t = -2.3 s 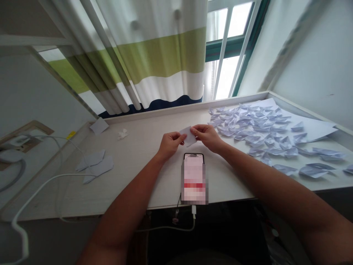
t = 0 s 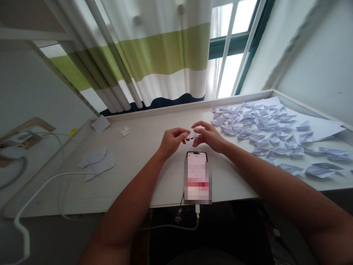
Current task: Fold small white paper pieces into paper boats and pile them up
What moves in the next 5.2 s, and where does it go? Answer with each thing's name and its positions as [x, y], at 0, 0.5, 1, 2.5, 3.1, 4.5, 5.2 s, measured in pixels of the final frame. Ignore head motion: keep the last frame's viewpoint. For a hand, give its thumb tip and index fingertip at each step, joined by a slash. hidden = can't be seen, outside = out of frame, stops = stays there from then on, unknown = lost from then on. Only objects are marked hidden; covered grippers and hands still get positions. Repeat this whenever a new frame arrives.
left hand: [190, 134]/[191, 134] [190, 128]/[188, 127] [192, 131]/[188, 140] [193, 130]/[190, 138] [191, 132]/[186, 134] [190, 129]/[186, 131] [194, 134]/[191, 134]
right hand: [191, 131]/[191, 130] [192, 128]/[194, 132] [190, 129]/[193, 135] [190, 130]/[191, 133] [190, 130]/[193, 133] [188, 133]/[190, 130] [186, 137]/[193, 143]

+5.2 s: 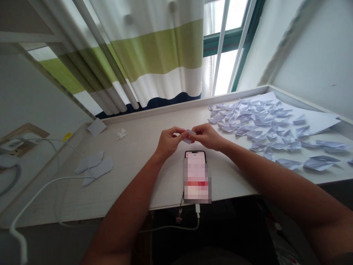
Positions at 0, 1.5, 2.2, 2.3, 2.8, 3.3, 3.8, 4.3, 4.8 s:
small folded white paper: [188, 136] [191, 127] [190, 127] [190, 127] [186, 132] [186, 135] [189, 131] stops
left hand: [191, 133]/[188, 134] [194, 133]/[191, 131] [193, 131]/[188, 130] [193, 131]/[189, 129] [184, 131]/[185, 129] [189, 129]/[185, 129] [190, 130]/[188, 129] [191, 131]/[188, 131] [191, 134]/[189, 131]
right hand: [183, 137]/[191, 142] [186, 130]/[190, 131] [188, 128]/[193, 133] [188, 129]/[194, 133] [189, 129]/[187, 127] [188, 132]/[183, 128] [188, 130]/[187, 127] stops

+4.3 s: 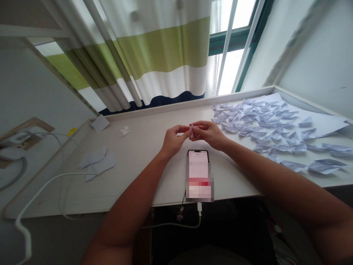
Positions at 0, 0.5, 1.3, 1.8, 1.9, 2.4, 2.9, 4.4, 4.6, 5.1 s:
small folded white paper: [192, 132] [192, 131] [192, 135] [191, 135] [192, 131] [191, 134] [187, 132] [187, 124] stops
left hand: [195, 130]/[191, 129] [194, 132]/[193, 130] [193, 131]/[190, 129] [193, 131]/[190, 131] [195, 135]/[192, 127] [190, 129]/[189, 129] [190, 128]/[187, 129] [186, 125]/[182, 122] [188, 126]/[184, 125] [192, 127]/[188, 127]
right hand: [192, 128]/[190, 127] [190, 128]/[191, 128] [188, 130]/[195, 132] [189, 130]/[191, 134] [190, 128]/[191, 133] [189, 130]/[192, 133] [187, 136]/[189, 130] [189, 132]/[185, 132] [189, 131]/[187, 133] [190, 127]/[194, 128]

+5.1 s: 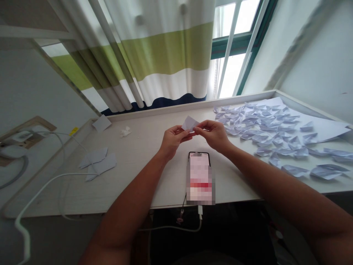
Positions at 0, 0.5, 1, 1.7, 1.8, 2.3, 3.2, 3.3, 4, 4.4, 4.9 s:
small folded white paper: [190, 124] [190, 126] [190, 126] [192, 127] [193, 128] [196, 136] [192, 139] [192, 139] [193, 140] [193, 140] [197, 136]
left hand: [194, 129]/[189, 129] [196, 129]/[191, 130] [195, 129]/[189, 129] [195, 131]/[188, 131] [195, 132]/[190, 133] [194, 132]/[193, 130] [193, 133]/[191, 133] [193, 132]/[191, 134] [191, 131]/[190, 137] [191, 130]/[189, 136] [197, 130]/[194, 136]
right hand: [192, 129]/[196, 130] [193, 129]/[198, 127] [191, 129]/[198, 135] [191, 134]/[192, 131] [190, 134]/[192, 132] [196, 127]/[195, 128] [193, 132]/[194, 137] [193, 133]/[192, 137] [190, 134]/[193, 139] [192, 134]/[193, 137] [193, 129]/[197, 133]

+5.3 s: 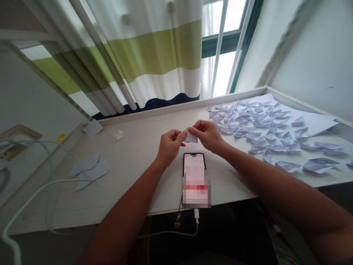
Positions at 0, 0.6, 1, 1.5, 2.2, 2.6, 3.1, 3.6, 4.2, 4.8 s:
small folded white paper: [190, 136] [186, 136] [187, 136] [185, 137] [182, 128] [185, 131] [184, 131] [184, 133] [184, 128] [183, 130]
left hand: [191, 131]/[187, 137] [192, 134]/[189, 136] [190, 134]/[185, 136] [189, 133]/[184, 138] [187, 133]/[181, 122] [187, 133]/[185, 130] [188, 134]/[184, 133] [187, 132]/[183, 129] [182, 127]/[180, 130] [186, 131]/[181, 129]
right hand: [186, 128]/[192, 133] [187, 128]/[189, 133] [184, 133]/[189, 139] [183, 135]/[188, 140] [185, 134]/[185, 133] [186, 131]/[190, 134] [186, 133]/[186, 135] [185, 133]/[187, 134] [189, 127]/[190, 128] [187, 131]/[193, 126]

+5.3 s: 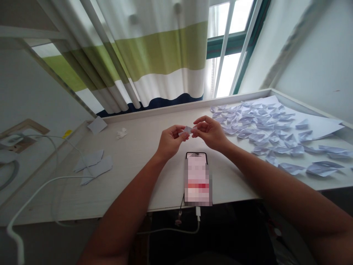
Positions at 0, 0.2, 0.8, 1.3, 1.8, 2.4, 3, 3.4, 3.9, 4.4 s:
left hand: [192, 133]/[187, 129] [193, 132]/[187, 133] [187, 127]/[181, 129] [189, 128]/[185, 129] [189, 131]/[188, 131] [191, 131]/[182, 127] [193, 133]/[183, 127] [188, 128]/[179, 129] [187, 127]/[181, 129] [187, 130]/[183, 132]
right hand: [189, 132]/[195, 126] [188, 133]/[195, 131] [188, 131]/[189, 130] [188, 129]/[190, 130] [189, 130]/[191, 132] [187, 132]/[189, 127] [187, 133]/[189, 136] [189, 127]/[193, 131] stops

